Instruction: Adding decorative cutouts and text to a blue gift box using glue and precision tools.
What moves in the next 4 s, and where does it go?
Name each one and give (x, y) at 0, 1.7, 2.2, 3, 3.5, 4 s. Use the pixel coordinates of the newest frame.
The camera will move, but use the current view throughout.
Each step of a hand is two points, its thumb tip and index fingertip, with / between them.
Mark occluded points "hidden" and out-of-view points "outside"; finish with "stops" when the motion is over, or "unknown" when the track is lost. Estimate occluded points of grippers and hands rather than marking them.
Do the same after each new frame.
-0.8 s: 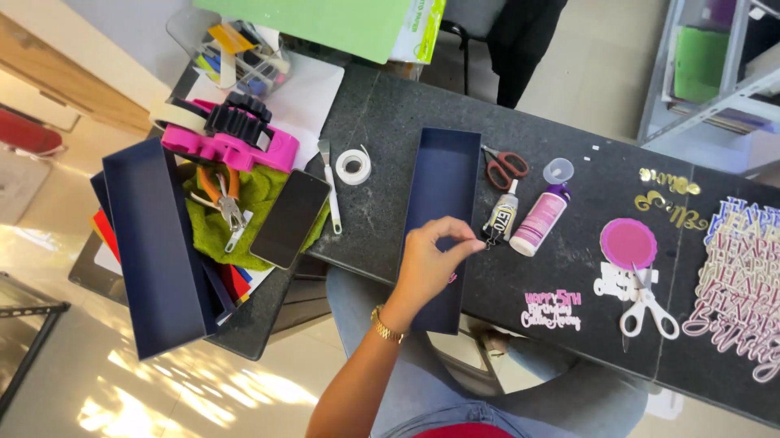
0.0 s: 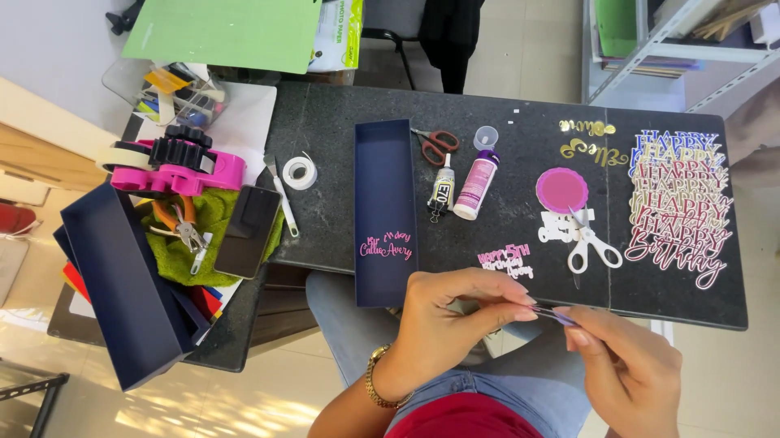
purple tweezers: (555, 316) (484, 314) (474, 303) (439, 310) (473, 344) (499, 362)
purple and pink glue bottle: (477, 185) (477, 185) (477, 185) (473, 189) (662, 355) (635, 385)
small pink letter cutout: hidden hidden (468, 247) (443, 252) (495, 294) (532, 328)
left hand: (529, 311)/(525, 301) (477, 279)/(492, 285) (465, 271)/(480, 277) (435, 275)/(450, 288) (479, 325)/(486, 327) (501, 358)/(513, 355)

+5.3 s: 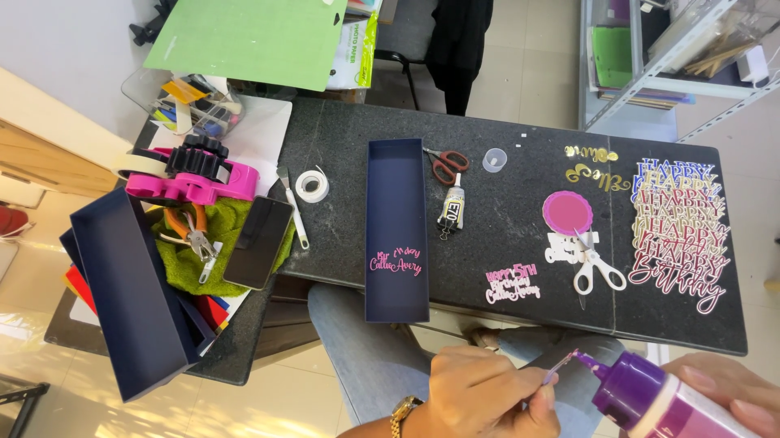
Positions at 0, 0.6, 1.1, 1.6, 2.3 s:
purple tweezers: (542, 382) (538, 383) (499, 380) (492, 380) (541, 351)
purple and pink glue bottle: (667, 406) (665, 406) (556, 218) (534, 197) (534, 197)
small pink letter cutout: (574, 353) (572, 353) (522, 322) (480, 321) hidden
left hand: (543, 383)/(549, 378) (540, 382)/(546, 378) (502, 346)/(518, 372) (504, 370)/(480, 374) (537, 321)/(542, 344)
right hand: outside/(709, 390) (714, 411)/(661, 389) (549, 221)/(560, 192) (552, 219)/(553, 192) (541, 365)/(537, 370)

